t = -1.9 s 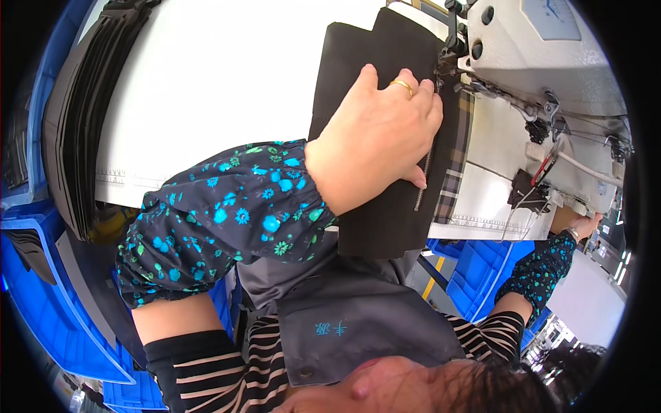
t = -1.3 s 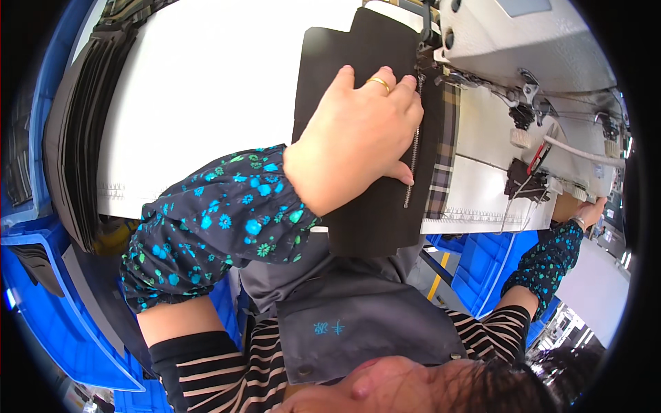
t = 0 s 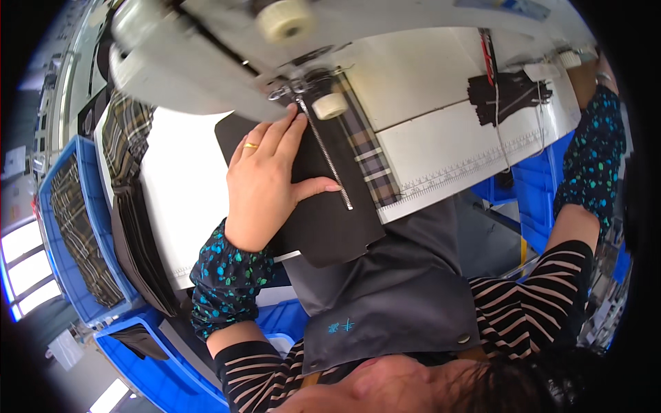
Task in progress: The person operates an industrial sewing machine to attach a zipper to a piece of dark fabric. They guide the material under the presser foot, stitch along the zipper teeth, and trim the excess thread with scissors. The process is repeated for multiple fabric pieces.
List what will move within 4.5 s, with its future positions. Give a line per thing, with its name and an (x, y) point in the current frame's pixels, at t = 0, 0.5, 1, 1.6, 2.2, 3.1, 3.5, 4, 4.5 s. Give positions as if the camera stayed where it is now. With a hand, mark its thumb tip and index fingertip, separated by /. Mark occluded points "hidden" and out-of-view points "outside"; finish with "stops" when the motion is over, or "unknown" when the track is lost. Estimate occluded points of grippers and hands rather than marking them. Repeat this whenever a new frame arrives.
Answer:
red and black thread snips: (487, 54) (487, 54) (487, 54) (425, 106) (324, 81) (316, 84) (321, 85) stops
left hand: (332, 185)/(301, 116) (324, 188)/(294, 118) (326, 186)/(294, 116) (324, 186)/(292, 116) (323, 198)/(287, 122) stops

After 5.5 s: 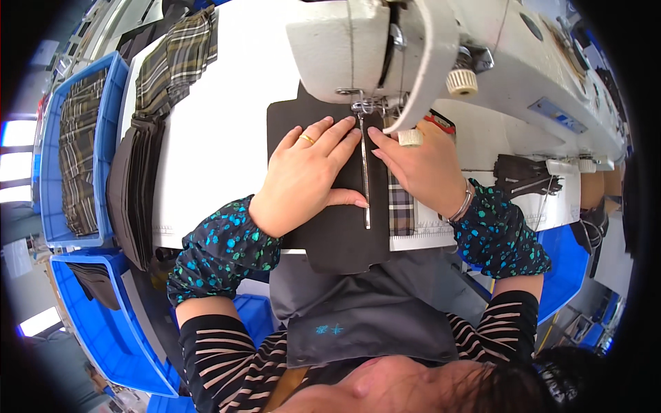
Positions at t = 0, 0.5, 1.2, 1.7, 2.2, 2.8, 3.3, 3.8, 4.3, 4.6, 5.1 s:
red and black thread snips: (438, 121) (438, 121) (440, 123) (421, 113) (415, 124) (387, 146) (386, 147) (385, 141) (380, 120) (417, 124) (476, 134)
right hand: (379, 157)/(386, 149) (384, 149)/(386, 139) (424, 99)/(418, 95) (434, 122)/(433, 117) (411, 137)/(413, 114) (390, 160)/(393, 135) (379, 153)/(393, 144) (375, 158)/(384, 133) (382, 131)/(383, 115) (426, 138)/(432, 121) (369, 182)/(368, 141)

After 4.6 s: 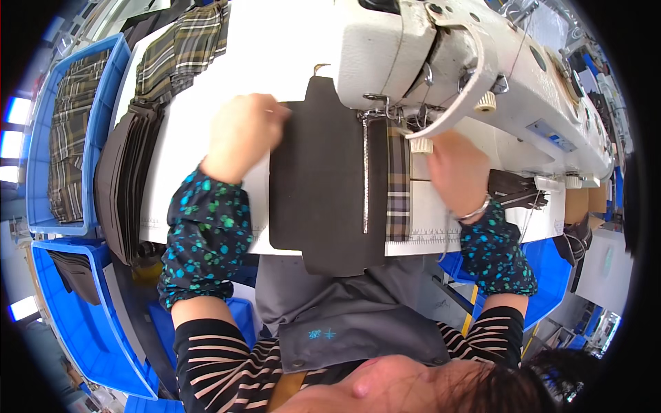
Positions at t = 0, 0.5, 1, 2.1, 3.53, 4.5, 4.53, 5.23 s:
dark fabric panel with zipper and plaid lining: (339, 176) (342, 180) (341, 181) (342, 170) (342, 143) (343, 131) (343, 131) (339, 138)
red and black thread snips: (417, 136) (472, 149) stops
left hand: (271, 114)/(268, 110) (353, 202)/(359, 151) (353, 205)/(360, 152) (352, 193)/(357, 141) (352, 181)/(355, 130) (328, 176)/(349, 154) (329, 178)/(349, 154) (327, 212)/(360, 184)
right hand: (422, 150)/(430, 134) (366, 188)/(368, 148) (370, 197)/(369, 148) (371, 183)/(371, 130) (366, 193)/(375, 152) (377, 202)/(386, 196) (376, 199)/(384, 195) (377, 218)/(387, 216)

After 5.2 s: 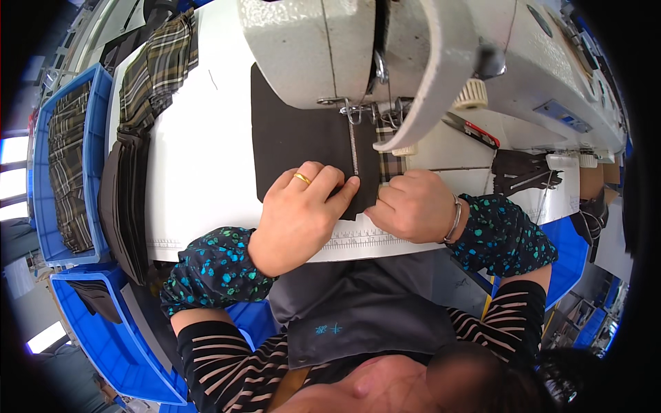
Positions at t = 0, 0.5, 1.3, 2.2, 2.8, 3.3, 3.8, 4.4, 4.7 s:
dark fabric panel with zipper and plaid lining: (325, 134) (325, 132) (327, 131) (325, 118) (324, 118) (324, 116) (320, 116) (314, 110) (313, 111)
left hand: (323, 213)/(353, 181) (318, 213)/(350, 181) (345, 177)/(348, 145) (342, 179)/(340, 152) (340, 179)/(342, 147) (341, 189)/(347, 151) (340, 173)/(348, 139) (344, 158)/(346, 131) (344, 161)/(345, 133)
right hand: (376, 213)/(386, 212) (376, 211)/(381, 210) (369, 196)/(361, 164) (365, 181)/(366, 160) (368, 186)/(365, 159) (366, 186)/(363, 157) (366, 174)/(366, 154) (380, 141)/(377, 132) (373, 150)/(371, 138)

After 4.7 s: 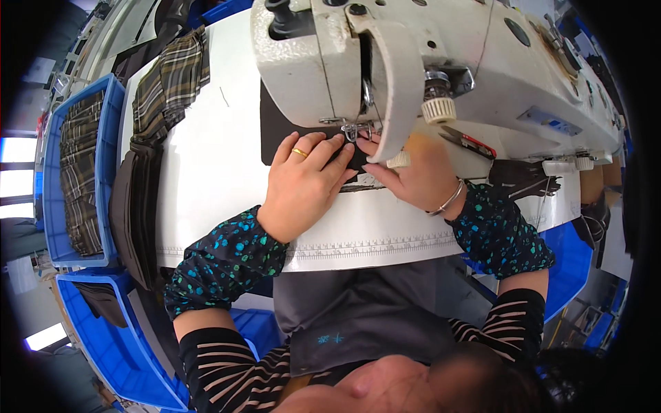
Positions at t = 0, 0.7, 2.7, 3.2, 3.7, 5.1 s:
dark fabric panel with zipper and plaid lining: (318, 128) (316, 127) (315, 132) (336, 133) (333, 134) (395, 141)
left hand: (348, 175)/(348, 149) (347, 166)/(346, 142) (346, 166)/(347, 143) (344, 164)/(342, 157) (354, 167)/(356, 141) (360, 178)/(358, 160)

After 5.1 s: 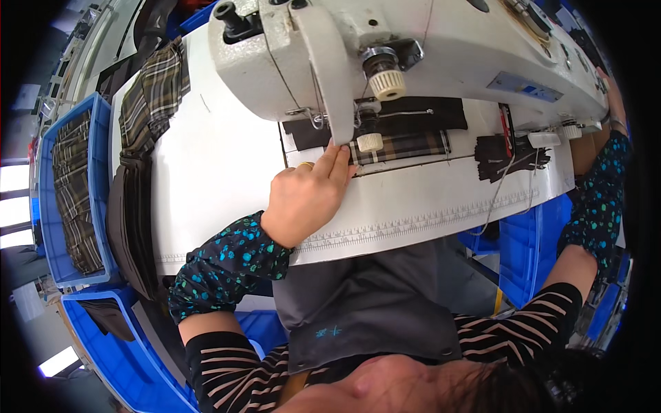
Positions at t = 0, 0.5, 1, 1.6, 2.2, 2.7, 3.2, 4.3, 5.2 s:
dark fabric panel with zipper and plaid lining: (377, 129) (380, 127) (382, 128) (385, 130) (391, 123) (357, 120) (357, 112) (350, 121) (349, 118)
left hand: (346, 169)/(341, 151) (347, 167)/(341, 153) (337, 156)/(348, 127) (338, 144)/(352, 123) (359, 150)/(364, 129) (299, 171)/(290, 160) (294, 121)/(313, 100) (284, 106)/(296, 83) (305, 140)/(311, 128)

